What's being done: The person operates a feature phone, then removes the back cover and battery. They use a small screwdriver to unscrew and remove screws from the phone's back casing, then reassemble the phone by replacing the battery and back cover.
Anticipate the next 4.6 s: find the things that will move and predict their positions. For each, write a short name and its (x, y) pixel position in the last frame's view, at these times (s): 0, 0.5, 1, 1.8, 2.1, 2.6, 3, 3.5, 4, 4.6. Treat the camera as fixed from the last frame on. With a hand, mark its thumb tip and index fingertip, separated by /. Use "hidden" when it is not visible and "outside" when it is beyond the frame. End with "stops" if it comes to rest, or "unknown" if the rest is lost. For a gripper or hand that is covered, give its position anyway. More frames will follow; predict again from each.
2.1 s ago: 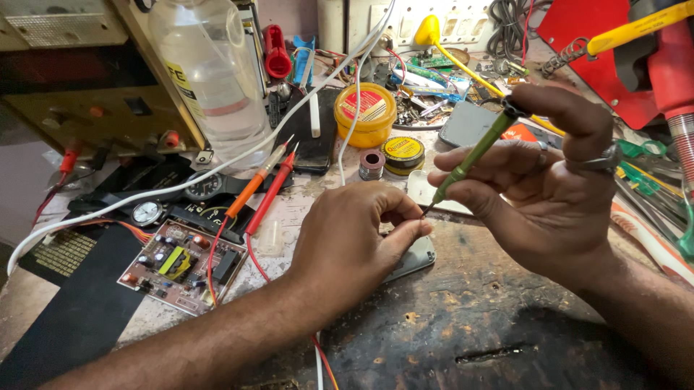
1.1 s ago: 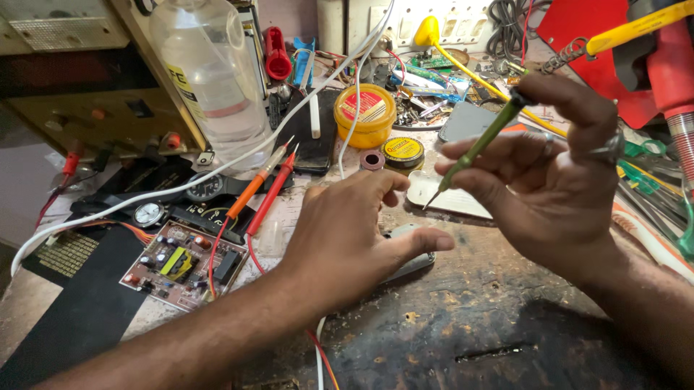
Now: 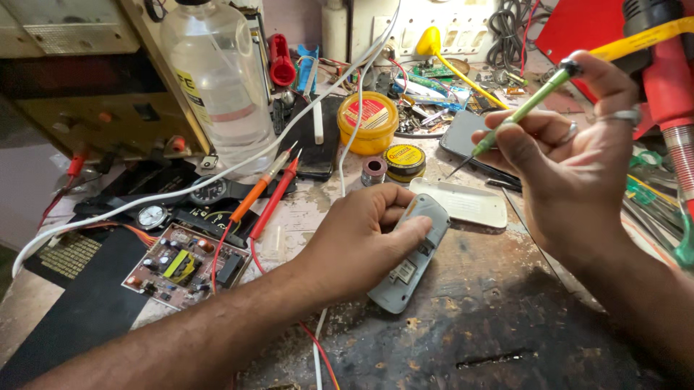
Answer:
green precision screwdriver: (515, 118) (502, 165) (483, 176) (479, 192) (482, 188) (483, 188) (472, 177) (466, 174) (473, 181) (473, 190)
left hand: (429, 224)/(424, 212) (426, 229)/(428, 220) (426, 231)/(430, 223) (426, 233)/(423, 229) (424, 234)/(423, 229) (423, 235)/(423, 231) (422, 234)/(420, 232) stops
right hand: (502, 127)/(571, 61) (481, 180)/(572, 124) (466, 198)/(542, 142) (489, 197)/(555, 160) (473, 201)/(557, 160) (470, 202)/(552, 156) (458, 201)/(534, 138) (453, 203)/(523, 137) (457, 200)/(532, 142) (452, 210)/(525, 148)

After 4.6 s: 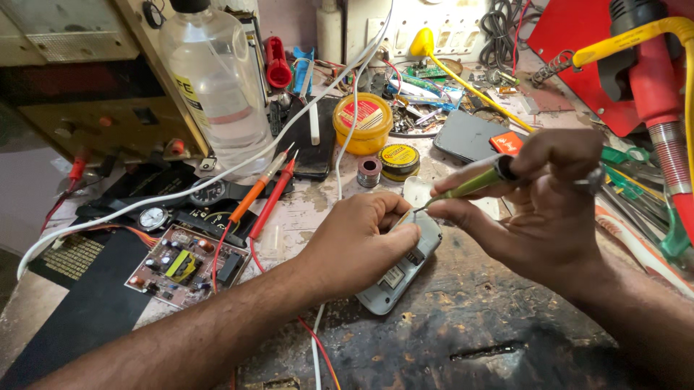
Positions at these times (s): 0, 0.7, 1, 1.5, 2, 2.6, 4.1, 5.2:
green precision screwdriver: (464, 188) (459, 180) (459, 184) (456, 180) stops
right hand: (445, 208)/(513, 147) (440, 205)/(499, 139) (442, 207)/(504, 141) (436, 209)/(496, 144) (436, 211)/(498, 144) (439, 208)/(491, 137) (453, 190)/(516, 135) (443, 208)/(492, 144)

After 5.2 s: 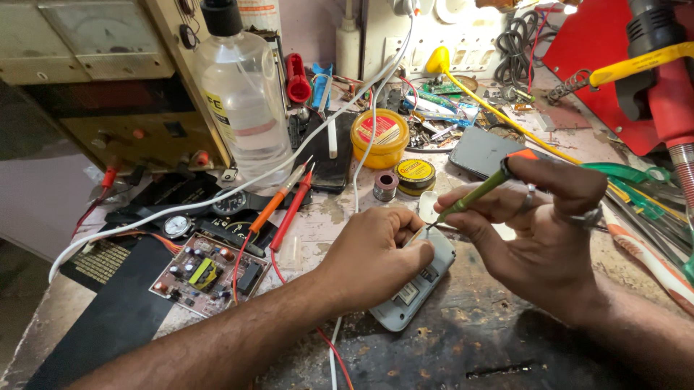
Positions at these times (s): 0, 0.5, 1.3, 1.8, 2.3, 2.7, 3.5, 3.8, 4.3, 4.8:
green precision screwdriver: (473, 196) (470, 199) (523, 144) (465, 173) (459, 178) (467, 173) (477, 181) (476, 184) (504, 171) (511, 177)
grey and gold feature phone: (413, 277) (411, 279) (428, 282) (439, 293) (435, 294) (435, 294) (435, 294) (435, 294) (435, 294) (418, 262)
left hand: (428, 251)/(424, 249) (426, 251)/(419, 253) (449, 268)/(457, 257) (454, 272)/(438, 260) (407, 217)/(408, 212) (416, 228)/(414, 201) (434, 241)/(422, 236) (439, 240)/(428, 228) (458, 317)/(409, 264) (439, 266)/(429, 235)
right hand: (459, 225)/(510, 165) (453, 224)/(516, 170) (492, 166)/(571, 107) (459, 194)/(500, 138) (451, 200)/(487, 147) (457, 195)/(500, 138) (466, 206)/(519, 137) (464, 211)/(516, 143) (484, 200)/(555, 117) (489, 202)/(564, 120)

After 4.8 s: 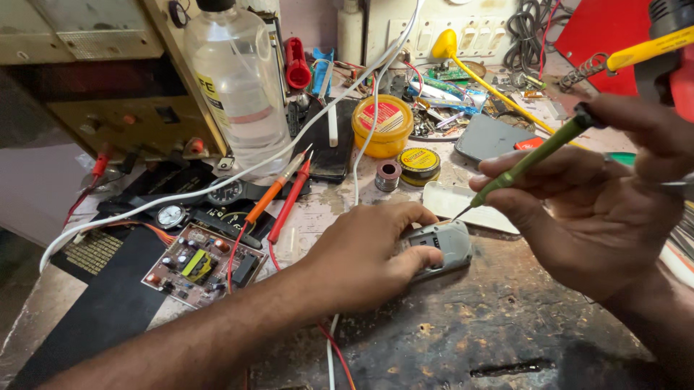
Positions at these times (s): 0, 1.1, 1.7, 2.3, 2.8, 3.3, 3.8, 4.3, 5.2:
green precision screwdriver: (520, 167) (482, 203) (485, 208) (485, 210) (483, 204) (480, 207) (477, 198) (474, 200) (471, 200)
left hand: (442, 259)/(431, 227) (432, 253)/(429, 233) stops
right hand: (496, 194)/(580, 105) (472, 225)/(536, 165) (502, 224)/(548, 179) (462, 229)/(535, 183) (460, 225)/(526, 169) (466, 228)/(535, 172) (463, 224)/(509, 172) (456, 232)/(517, 171) (451, 235)/(491, 168)

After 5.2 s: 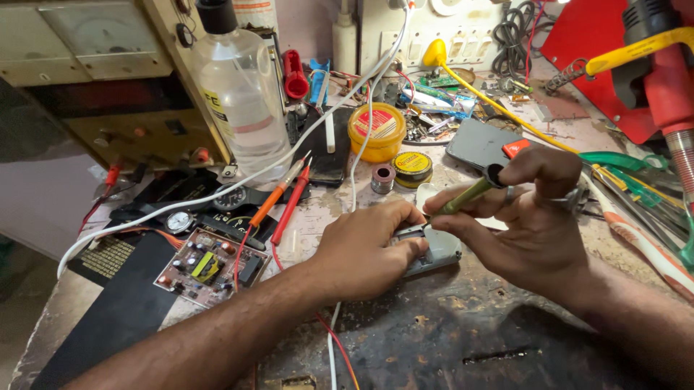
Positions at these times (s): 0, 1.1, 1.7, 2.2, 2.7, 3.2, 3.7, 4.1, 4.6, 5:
green precision screwdriver: (461, 199) (532, 140) (508, 173) (496, 182) (485, 190) (484, 190) (483, 194) (485, 193) (479, 198) (470, 194)
grey and gold feature phone: (414, 251) (422, 238) (421, 241) (416, 253) (410, 255) (413, 252) (432, 260) stops
left hand: (424, 248)/(420, 227) (430, 225)/(428, 189) (434, 228)/(438, 192) (433, 234)/(435, 199) (426, 237)/(431, 203) (430, 234)/(436, 200) (450, 251)/(454, 216) (448, 250)/(451, 217) (445, 251)/(447, 216) (442, 251)/(438, 221)
right hand: (443, 232)/(477, 169) (500, 163)/(592, 92) (475, 192)/(555, 132) (476, 200)/(551, 135) (463, 205)/(537, 141) (461, 198)/(509, 142) (463, 210)/(536, 157) (466, 209)/(544, 148) (464, 210)/(512, 162) (446, 210)/(489, 160)

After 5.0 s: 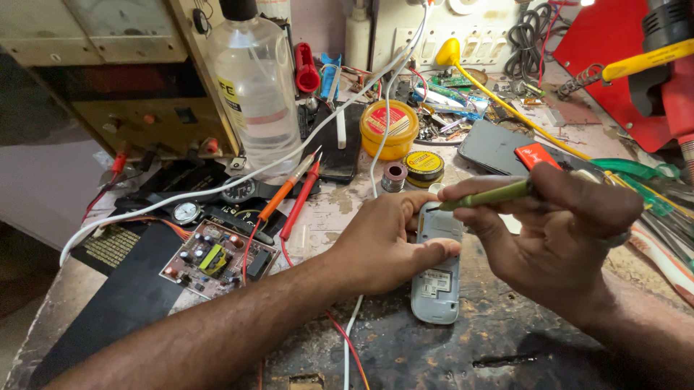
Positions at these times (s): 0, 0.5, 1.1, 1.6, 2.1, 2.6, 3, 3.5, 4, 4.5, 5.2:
green precision screwdriver: (486, 197) (504, 203) (485, 214) (478, 224) (477, 162) (470, 162) stops
grey and gold feature phone: (437, 262) (438, 263) (435, 264) (432, 265) (429, 249) (408, 193) (415, 192) (429, 199) (451, 195) (459, 199) (459, 193)
white phone back cover: (483, 213) (483, 213) (483, 213) (483, 213) (483, 213) (468, 204) (455, 190) (444, 198) (466, 196) (476, 206) hidden
left hand: (452, 253)/(448, 223) (452, 259)/(435, 194) (452, 256)/(431, 175) (448, 253)/(430, 177) (432, 231)/(432, 197) (392, 185)/(391, 149) (419, 193)/(416, 144) (440, 212)/(423, 141) (456, 225)/(455, 175) (443, 200)/(463, 179) (432, 205)/(452, 193)
right hand: (459, 213)/(509, 164) (483, 221)/(559, 162) (460, 237)/(520, 175) (442, 237)/(470, 222) (491, 185)/(485, 169) (477, 217)/(479, 208) (481, 183)/(466, 181) (460, 188)/(447, 179) (483, 183)/(467, 162) (500, 186)/(481, 161) (491, 169)/(469, 148)

